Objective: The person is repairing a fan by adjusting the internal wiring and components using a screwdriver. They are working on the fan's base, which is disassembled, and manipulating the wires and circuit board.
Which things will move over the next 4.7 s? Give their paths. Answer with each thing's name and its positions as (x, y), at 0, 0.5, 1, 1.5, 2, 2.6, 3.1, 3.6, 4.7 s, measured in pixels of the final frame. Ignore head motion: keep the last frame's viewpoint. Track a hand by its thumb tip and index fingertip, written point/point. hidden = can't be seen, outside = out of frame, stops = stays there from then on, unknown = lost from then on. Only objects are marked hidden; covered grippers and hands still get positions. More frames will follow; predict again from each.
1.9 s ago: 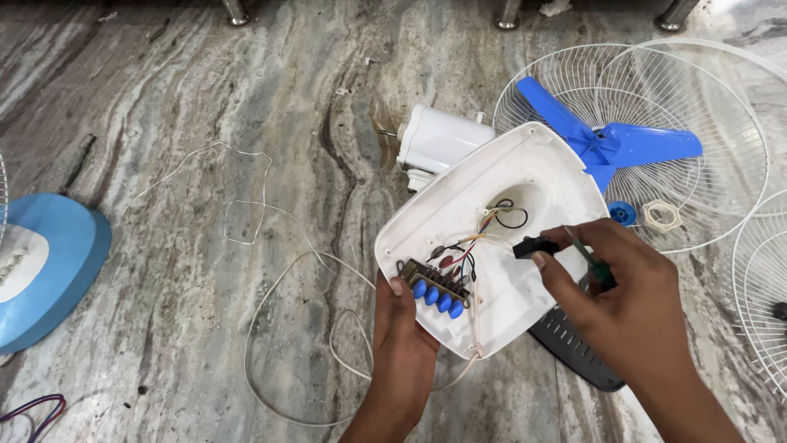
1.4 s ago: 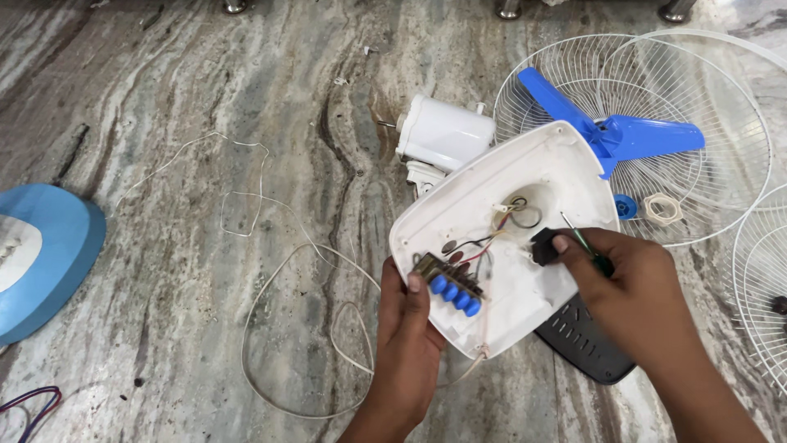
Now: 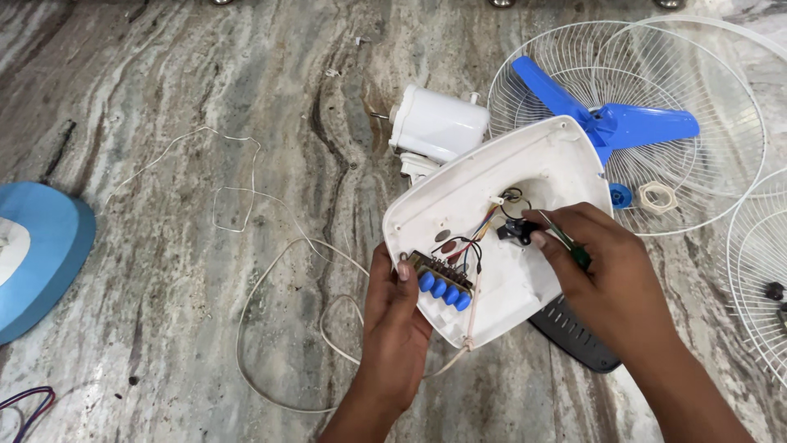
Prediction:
switch assembly with blue buttons: (441, 278) (441, 278) (441, 278) (441, 278) (442, 278) (488, 291) (528, 292) (526, 268) (536, 247)
green screwdriver: (572, 247) (578, 248) (576, 252) hidden hidden (527, 279) (561, 301) (602, 254) hidden
left hand: (405, 264)/(411, 229) (396, 260)/(402, 227) (391, 259)/(400, 227) (391, 262)/(400, 230) (397, 261)/(403, 225) (390, 259)/(399, 226) (395, 261)/(402, 232) (384, 262)/(394, 231) (384, 264)/(393, 235)
right hand: (539, 241)/(535, 221) (538, 253)/(534, 231) (538, 252)/(534, 231) (523, 255)/(531, 226) (454, 300)/(466, 278) (514, 319)/(476, 229) (538, 321)/(512, 273) (552, 278)/(562, 256) (545, 257)/(561, 249)

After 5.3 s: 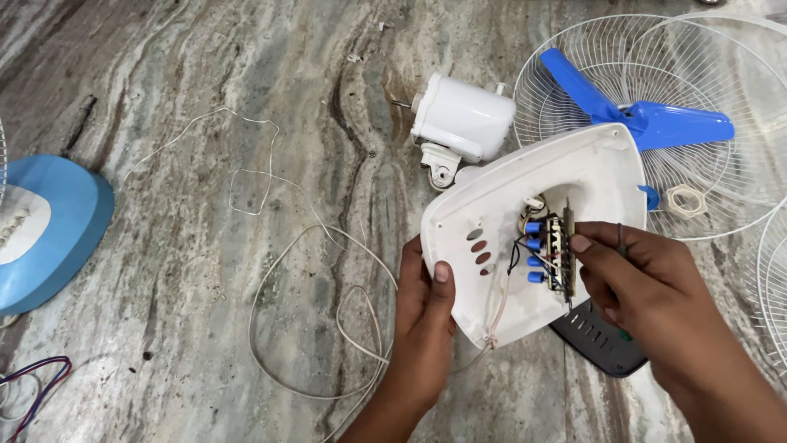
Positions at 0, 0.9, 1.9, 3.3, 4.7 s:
white plastic fan base: (532, 231) (528, 229) (535, 236) (512, 218) (530, 232)
switch assembly with blue buttons: (555, 252) (573, 232) (596, 247) (541, 269) (495, 257)
left hand: (440, 259)/(447, 227) (428, 254)/(440, 227) (440, 259)/(454, 231) (404, 250)/(410, 220) (440, 259)/(445, 226)
right hand: (582, 245)/(564, 244) (623, 249)/(568, 222) (601, 228)/(612, 225) (558, 297)/(549, 240) (489, 284)/(514, 222)

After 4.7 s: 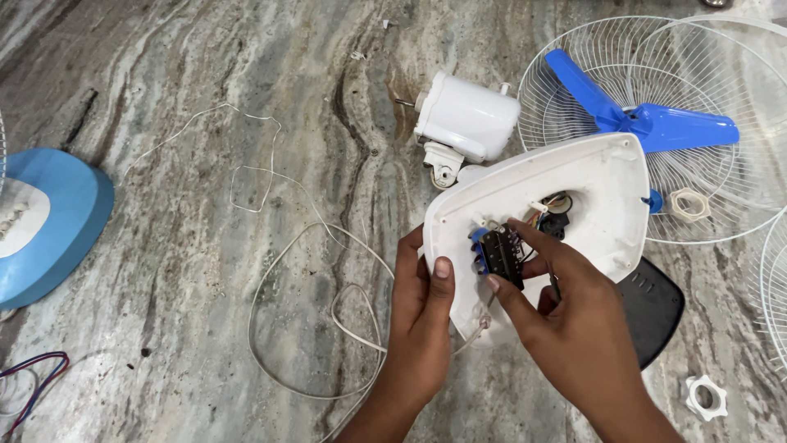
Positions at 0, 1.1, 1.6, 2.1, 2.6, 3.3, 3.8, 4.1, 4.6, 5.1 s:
white plastic fan base: (535, 231) (532, 232) (520, 215) (533, 224) (507, 226) (504, 218) stops
switch assembly with blue buttons: (498, 256) (485, 259) (473, 247) (488, 255) (457, 261) (455, 250) stops
green screwdriver: hidden hidden hidden hidden hidden (536, 317) (525, 320) (523, 321) (528, 319) (577, 295)
left hand: (443, 258)/(448, 224) (430, 253)/(438, 225) (403, 245)/(413, 214) (420, 256)/(426, 224) (444, 263)/(413, 227) (422, 244)/(427, 231) (421, 244)/(429, 232) (435, 249)/(426, 231) stops
right hand: (492, 283)/(518, 221) (510, 280)/(509, 228) (494, 311)/(503, 248) (486, 288)/(501, 238) (504, 293)/(495, 238) (486, 308)/(499, 284) (488, 299)/(495, 278) (488, 299)/(493, 281) (490, 304)/(496, 284) (525, 282)/(517, 236)

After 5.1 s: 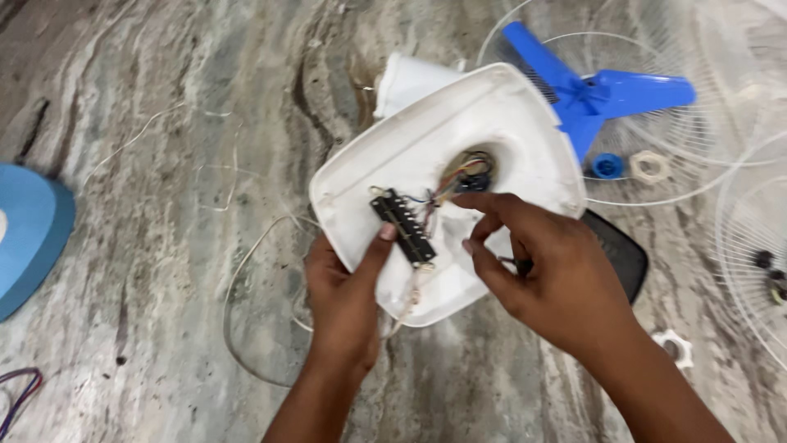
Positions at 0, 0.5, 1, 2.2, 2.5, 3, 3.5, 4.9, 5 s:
white plastic fan base: (448, 193) (434, 198) (424, 199) (446, 209) (448, 207) (455, 199) stops
green screwdriver: (519, 263) outside outside (612, 273) (496, 277) (495, 280) (494, 283) (489, 274) (484, 260)
small metal screw: hidden hidden hidden hidden hidden hidden (454, 293) (441, 264) (440, 262)
left hand: (387, 230)/(374, 208) (386, 232)/(369, 207) (387, 229)/(364, 195) (393, 235)/(377, 208) (394, 231)/(383, 209) (394, 227)/(382, 205) (394, 231)/(380, 208) (395, 233)/(386, 214) (397, 235)/(386, 215)
right hand: (469, 254)/(459, 209) outside outside (566, 229)/(561, 193) (442, 274)/(442, 252) (460, 279)/(450, 254) (471, 296)/(463, 275) (451, 300)/(446, 274) (449, 277)/(450, 252)

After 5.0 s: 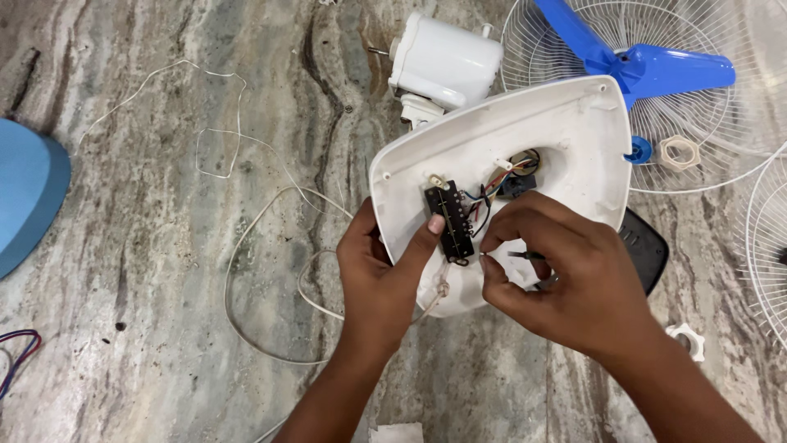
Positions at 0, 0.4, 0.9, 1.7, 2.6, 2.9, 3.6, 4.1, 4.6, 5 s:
white plastic fan base: (500, 190) (514, 202) (522, 207) (525, 211) (524, 210) (524, 209) (524, 215) (519, 201) (502, 191) (501, 190)
switch assembly with blue buttons: (449, 221) (464, 232) (473, 239) (475, 239) (475, 238) (475, 237) (475, 238) (470, 233) (450, 225) (446, 222)
green screwdriver: (531, 256) (544, 243) (548, 234) (552, 232) (564, 227) (563, 224) (567, 210) (565, 213) (575, 219) (541, 227)
small metal screw: (482, 255) (487, 236) (485, 213) (479, 216) (485, 212) (484, 209) (484, 210) (442, 188) stops
left hand: (434, 222)/(421, 199) (451, 233)/(438, 210) (468, 243)/(450, 207) (471, 242)/(452, 202) (472, 243)/(454, 204) (471, 242)/(453, 204) (472, 243)/(453, 201) (463, 235)/(442, 197) (440, 227)/(425, 200) (433, 225)/(416, 195)
right hand: (489, 272)/(494, 245) (488, 251)/(506, 235) (486, 224)/(503, 210) (489, 235)/(493, 221) (502, 231)/(503, 220) (503, 230)/(502, 218) (501, 225)/(498, 207) (502, 216)/(504, 184) (559, 251)/(530, 158) (528, 247)/(517, 208)

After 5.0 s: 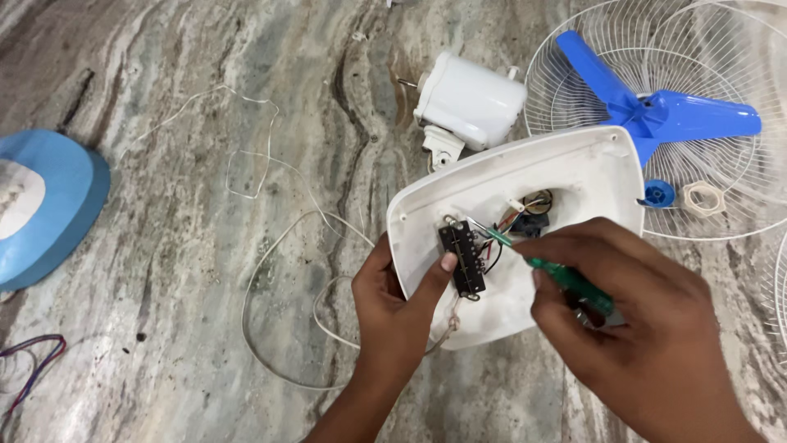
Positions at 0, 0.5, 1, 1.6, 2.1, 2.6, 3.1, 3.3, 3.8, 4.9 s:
white plastic fan base: (515, 230) (517, 237) (519, 240) stops
green screwdriver: (553, 271) (548, 280) (539, 279) (523, 273) (530, 284) (530, 276) (531, 275) (538, 274) (536, 277) (531, 278)
small metal screw: (456, 224) (456, 224) (464, 231) stops
right hand: (540, 289)/(530, 251) (522, 287)/(519, 248) (516, 287)/(516, 248) (512, 291)/(511, 254) (514, 300)/(531, 267) (523, 293)/(525, 262) (520, 288)/(530, 259) (523, 289)/(531, 256) (522, 286)/(528, 256) (527, 291)/(529, 261)

